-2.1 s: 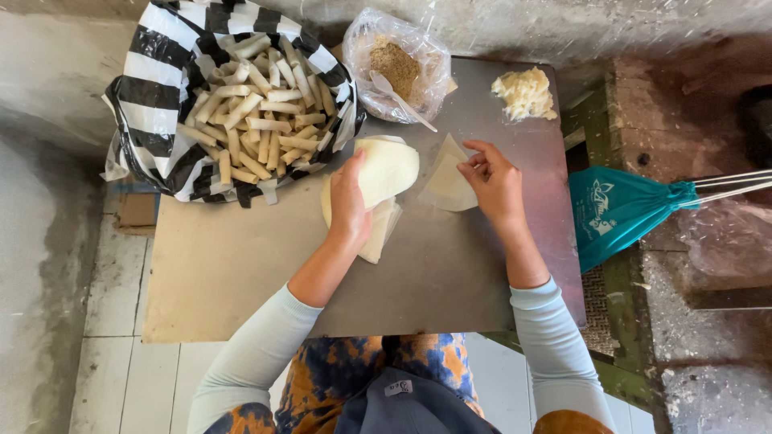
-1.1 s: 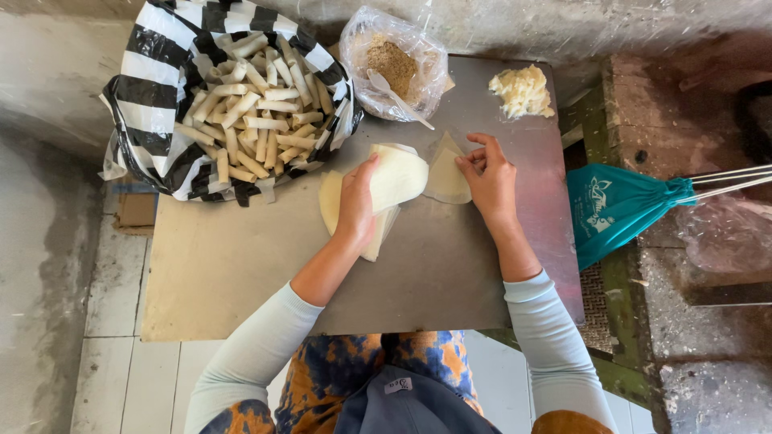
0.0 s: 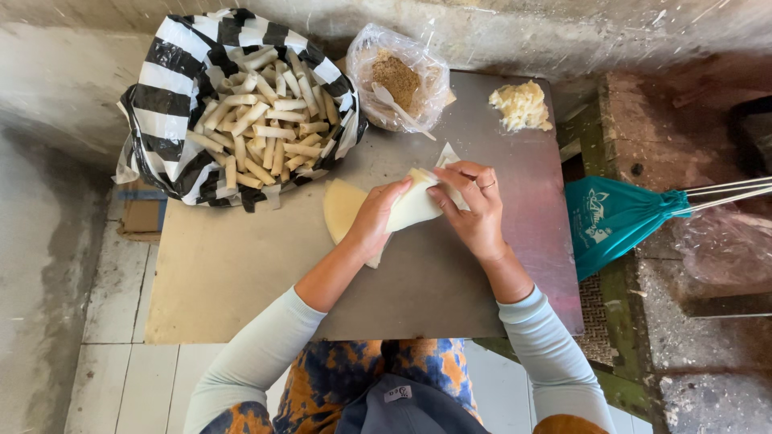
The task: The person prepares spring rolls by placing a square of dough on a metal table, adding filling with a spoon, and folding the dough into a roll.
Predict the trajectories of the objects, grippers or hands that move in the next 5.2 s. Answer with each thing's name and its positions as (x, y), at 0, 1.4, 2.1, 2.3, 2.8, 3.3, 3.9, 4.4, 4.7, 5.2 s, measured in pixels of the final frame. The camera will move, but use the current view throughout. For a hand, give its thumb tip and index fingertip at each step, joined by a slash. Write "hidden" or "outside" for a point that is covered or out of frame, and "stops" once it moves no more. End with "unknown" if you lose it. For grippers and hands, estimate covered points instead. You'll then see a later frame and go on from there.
stack of thin pale dough wrappers: (413, 203) (400, 183) (407, 189) (411, 198) (413, 202) (407, 195) (396, 180) (398, 182) (409, 191) (417, 205)
thin fan-shaped dough wrapper: hidden hidden hidden hidden hidden (422, 202) (446, 204) (448, 205) (445, 215) (445, 215)
left hand: (404, 183)/(420, 190) (378, 168)/(398, 170) (385, 170)/(406, 170) (394, 174)/(420, 177) (399, 183)/(422, 184) (393, 180)/(416, 179) (369, 166)/(389, 166) (372, 166)/(393, 164) (390, 174)/(416, 169) (405, 185)/(428, 188)
right hand: (431, 191)/(440, 172) (453, 181)/(471, 154) (452, 173)/(466, 153) (433, 191)/(443, 173) (430, 192)/(442, 176) (445, 205)/(438, 196) (454, 196)/(465, 179) (457, 198)/(468, 177) (452, 181)/(465, 160) (433, 197)/(446, 177)

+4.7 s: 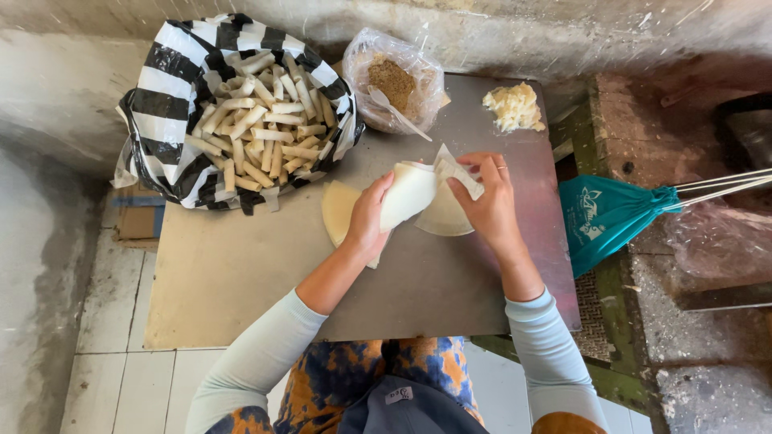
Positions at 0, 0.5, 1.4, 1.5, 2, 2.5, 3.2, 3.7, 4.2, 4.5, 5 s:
stack of thin pale dough wrappers: (408, 193) (416, 207) (402, 187) (402, 187) (403, 189) (404, 189) (416, 206) (405, 188) stops
thin fan-shaped dough wrapper: hidden hidden hidden hidden hidden hidden hidden (437, 245) (452, 234) stops
left hand: (389, 175)/(414, 171) (404, 187)/(426, 190) (376, 173)/(395, 172) (377, 173)/(396, 172) (377, 175)/(397, 173) (378, 174)/(397, 175) (401, 186)/(427, 185) (375, 172)/(398, 168) (370, 171)/(392, 165) (372, 170)/(394, 164) (377, 170)/(400, 164)
right hand: (450, 183)/(462, 162) (432, 198)/(445, 178) (448, 213)/(457, 193) (450, 213)/(460, 192) (450, 211)/(461, 190) (448, 211)/(460, 188) (435, 199)/(445, 188) (448, 241)/(447, 224) (463, 224)/(470, 212) stops

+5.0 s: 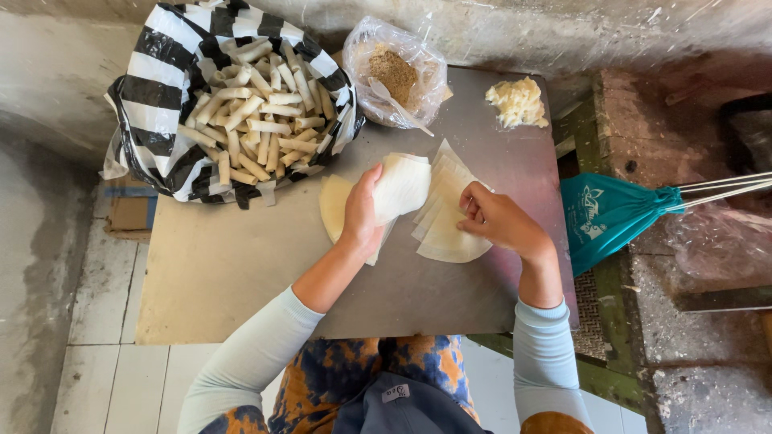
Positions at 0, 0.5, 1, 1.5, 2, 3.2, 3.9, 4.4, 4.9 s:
stack of thin pale dough wrappers: (403, 186) (418, 203) (415, 197) (411, 189) (413, 191) (421, 202) (456, 261) stops
thin fan-shaped dough wrapper: hidden hidden (422, 227) (456, 267) (451, 253) (453, 253) hidden hidden hidden
left hand: (375, 166)/(398, 160) (405, 182)/(432, 183) (409, 183)/(430, 177) (390, 172)/(412, 169) (391, 175)/(413, 172) (406, 183)/(422, 186) (450, 250)/(447, 238) (441, 255)/(433, 228) (440, 253)/(429, 230)
right hand: (459, 226)/(466, 208) (432, 198)/(444, 180) (442, 221)/(446, 211) (456, 256)/(449, 239) (459, 243)/(466, 227) (458, 202)/(472, 169) (463, 234)/(444, 207) (457, 250)/(463, 228) (453, 254)/(462, 228)

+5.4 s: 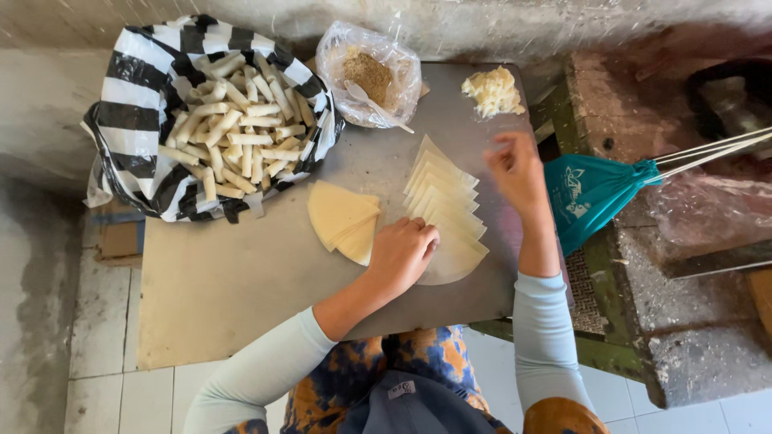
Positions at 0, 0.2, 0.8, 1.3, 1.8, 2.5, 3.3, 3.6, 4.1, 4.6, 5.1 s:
left hand: (431, 245)/(430, 246) (433, 242)/(428, 242) (433, 242)/(430, 239) (433, 242)/(431, 240) (433, 242)/(432, 239) (433, 241)/(432, 239) (433, 244)/(431, 241) (433, 242)/(431, 240) (432, 245)/(418, 226) stops
right hand: (487, 153)/(499, 139) (527, 127)/(533, 115) (522, 128)/(521, 105) (521, 131)/(517, 100) (512, 128)/(504, 109) (509, 119)/(494, 108) (504, 132)/(484, 113) (501, 137)/(479, 120) (484, 179)/(467, 177) (470, 254)/(446, 230) (476, 257)/(452, 234)

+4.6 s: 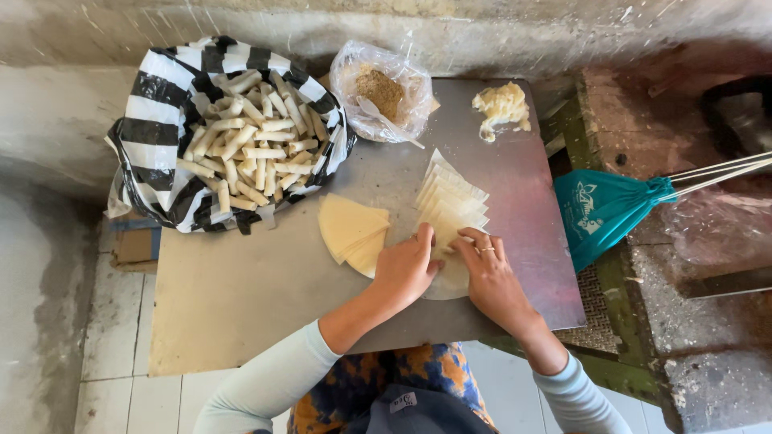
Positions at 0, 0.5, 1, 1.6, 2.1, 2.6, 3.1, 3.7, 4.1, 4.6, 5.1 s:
left hand: (442, 263)/(426, 241) (440, 264)/(427, 243) (440, 263)/(426, 238) (443, 265)/(421, 212) stops
right hand: (478, 269)/(454, 244) (484, 272)/(460, 248) (491, 251)/(448, 246) (483, 208)/(435, 210) (482, 193)/(440, 179) (502, 154)/(480, 133) (507, 160)/(480, 132) (532, 190)/(510, 154) (494, 272)/(453, 240) (495, 288)/(463, 252) (506, 265)/(460, 251)

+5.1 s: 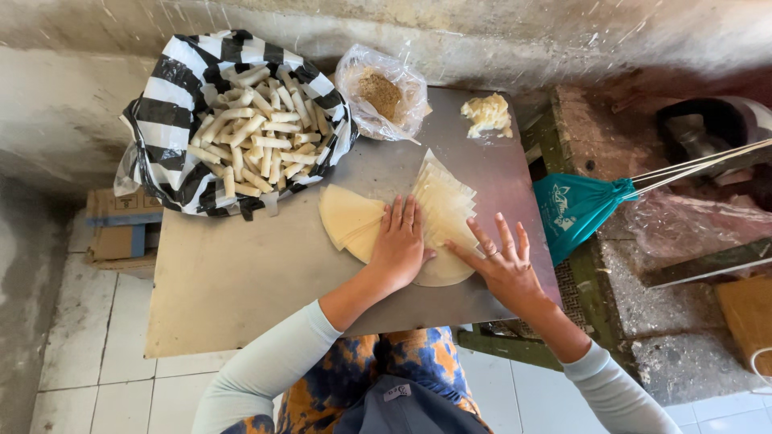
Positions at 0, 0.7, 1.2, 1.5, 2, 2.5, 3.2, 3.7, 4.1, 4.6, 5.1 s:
right hand: (491, 256)/(450, 241) (490, 242)/(446, 235) (481, 236)/(434, 237) (483, 196)/(437, 192) (476, 213)/(430, 195) (477, 200)/(450, 195) (496, 156)/(477, 131) (498, 154)/(479, 139) (500, 157)/(478, 139) (501, 156)/(480, 141) (464, 188)/(428, 180)

